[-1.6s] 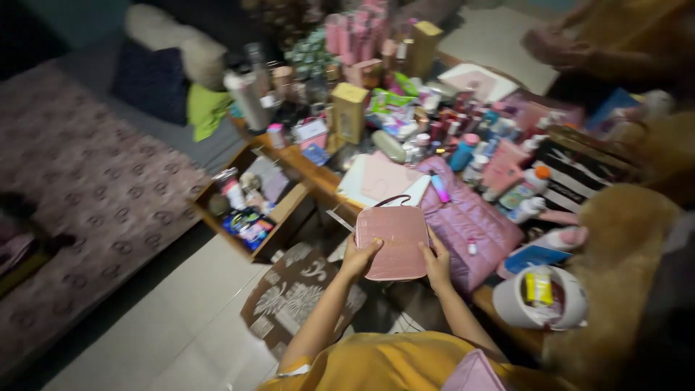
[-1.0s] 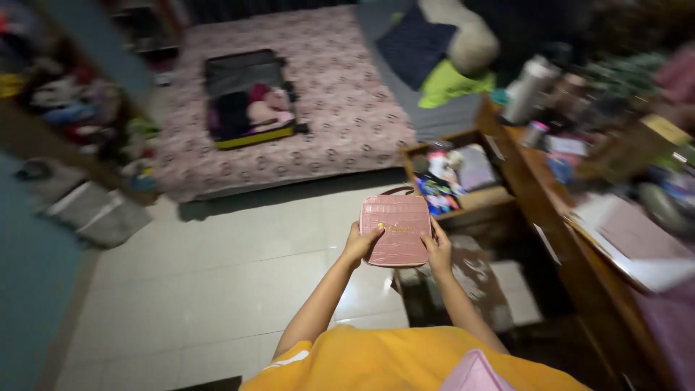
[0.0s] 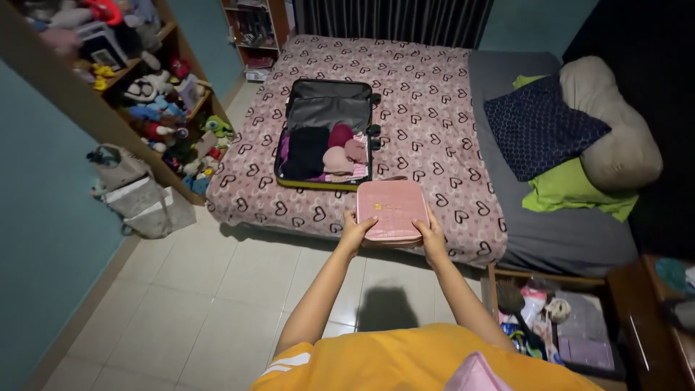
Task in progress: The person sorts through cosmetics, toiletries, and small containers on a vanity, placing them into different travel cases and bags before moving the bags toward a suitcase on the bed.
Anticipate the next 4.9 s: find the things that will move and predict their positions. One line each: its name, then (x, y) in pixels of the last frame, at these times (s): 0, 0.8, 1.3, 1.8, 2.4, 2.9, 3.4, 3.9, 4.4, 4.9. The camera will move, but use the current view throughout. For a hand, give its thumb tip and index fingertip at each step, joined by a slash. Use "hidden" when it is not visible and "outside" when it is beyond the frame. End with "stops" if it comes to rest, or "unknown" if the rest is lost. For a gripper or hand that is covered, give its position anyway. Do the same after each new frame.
pink crocodile-pattern cosmetic case: (392, 212) (414, 92) (407, 150) stops
left hand: (376, 218)/(359, 210) (399, 82)/(387, 69) (405, 134)/(392, 128) (406, 139)/(386, 142) (435, 116)/(424, 114) (499, 154)/(506, 142) (575, 366)/(613, 363) outside outside outside
right hand: (415, 221)/(421, 200) (432, 79)/(432, 78) (425, 138)/(421, 141) (421, 116)/(417, 120) (457, 131)/(456, 128) (520, 194)/(521, 195) outside outside outside outside

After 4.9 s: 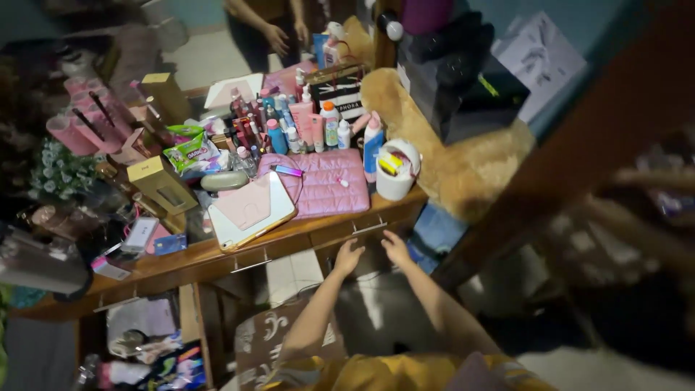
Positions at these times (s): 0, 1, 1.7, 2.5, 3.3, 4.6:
wooden vanity drawer with white lining: (251, 260) (251, 260) (255, 252) (256, 286) (254, 361) (266, 361)
left hand: (366, 243)/(357, 233) (321, 257)/(297, 252) (277, 258)/(266, 247) (285, 292)/(266, 287) (287, 347)/(286, 337) (256, 311)/(225, 304)
right hand: (381, 238)/(384, 228) (329, 252)/(321, 235) (284, 262)/(270, 247) (294, 280)/(294, 272) (304, 348)/(302, 340) (252, 271)/(259, 273)

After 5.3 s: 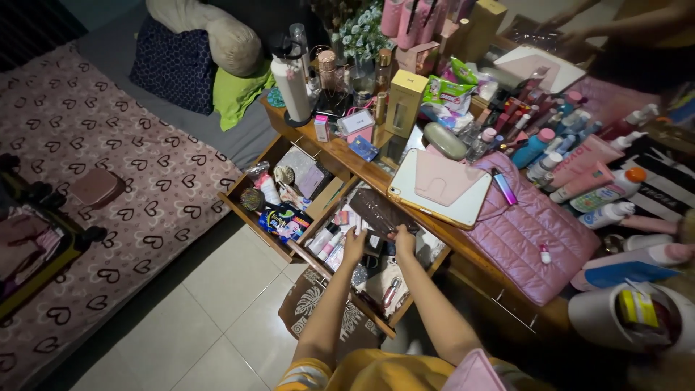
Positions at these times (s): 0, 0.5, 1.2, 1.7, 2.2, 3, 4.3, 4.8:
glossy brown quilted makeup pouch: (381, 214) (409, 226) (482, 265) (484, 291) (539, 292) (556, 263) (520, 241) (518, 240)
left hand: (369, 225)/(357, 219) (402, 223)/(395, 213) (478, 258)/(484, 251) (468, 251)/(498, 256) (498, 245)/(533, 251) (547, 233)/(558, 245) (515, 249)/(514, 217) (516, 255)/(511, 208)
right hand: (400, 225)/(393, 229) (449, 248)/(441, 252) (551, 328)/(538, 305) (572, 347)/(552, 322) (559, 381)/(626, 369) (577, 329)/(572, 323) (526, 217)/(527, 210) (520, 197)/(522, 200)

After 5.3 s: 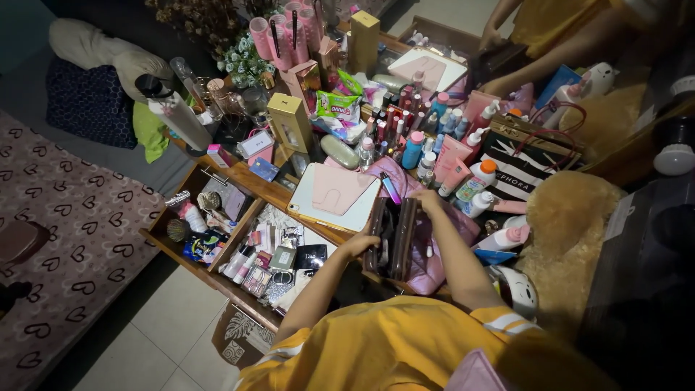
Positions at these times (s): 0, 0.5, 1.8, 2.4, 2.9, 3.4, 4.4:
glossy brown quilted makeup pouch: (391, 237) (386, 246) (386, 253) (393, 247) (389, 241) (320, 260) (224, 283)
left hand: (379, 243)/(380, 216) (378, 246)/(376, 218) (370, 252)/(372, 232) (387, 248)/(383, 227) (379, 251)/(373, 231) (298, 248)/(315, 238) (188, 296)/(220, 277)
right hand: (403, 190)/(406, 192) (386, 247)/(405, 212) (412, 247)/(420, 230) (410, 247)/(417, 232) (414, 243)/(413, 221) (352, 231)/(338, 218) (305, 262)/(309, 248)

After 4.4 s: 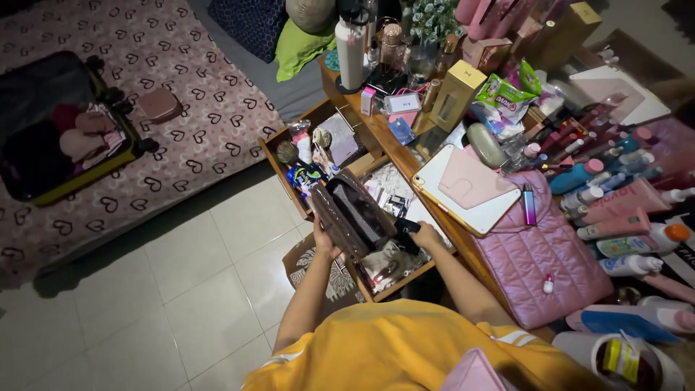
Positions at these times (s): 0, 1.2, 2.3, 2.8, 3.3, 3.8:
glossy brown quilted makeup pouch: (351, 215) (426, 200) (543, 233) (542, 246) stops
black Dior compact: (407, 228) hidden (572, 247) (569, 222) (553, 221) (551, 223)
left hand: (314, 212)/(342, 208) (395, 189)/(419, 195) (516, 215)/(489, 194) (540, 221)/(551, 196) (551, 230)/(556, 183) (547, 231)/(557, 193)
right hand: (407, 232)/(414, 220) (454, 238)/(467, 232) (571, 259)/(590, 258) (576, 230)/(592, 218) (563, 225)/(550, 218) (548, 237)/(541, 227)

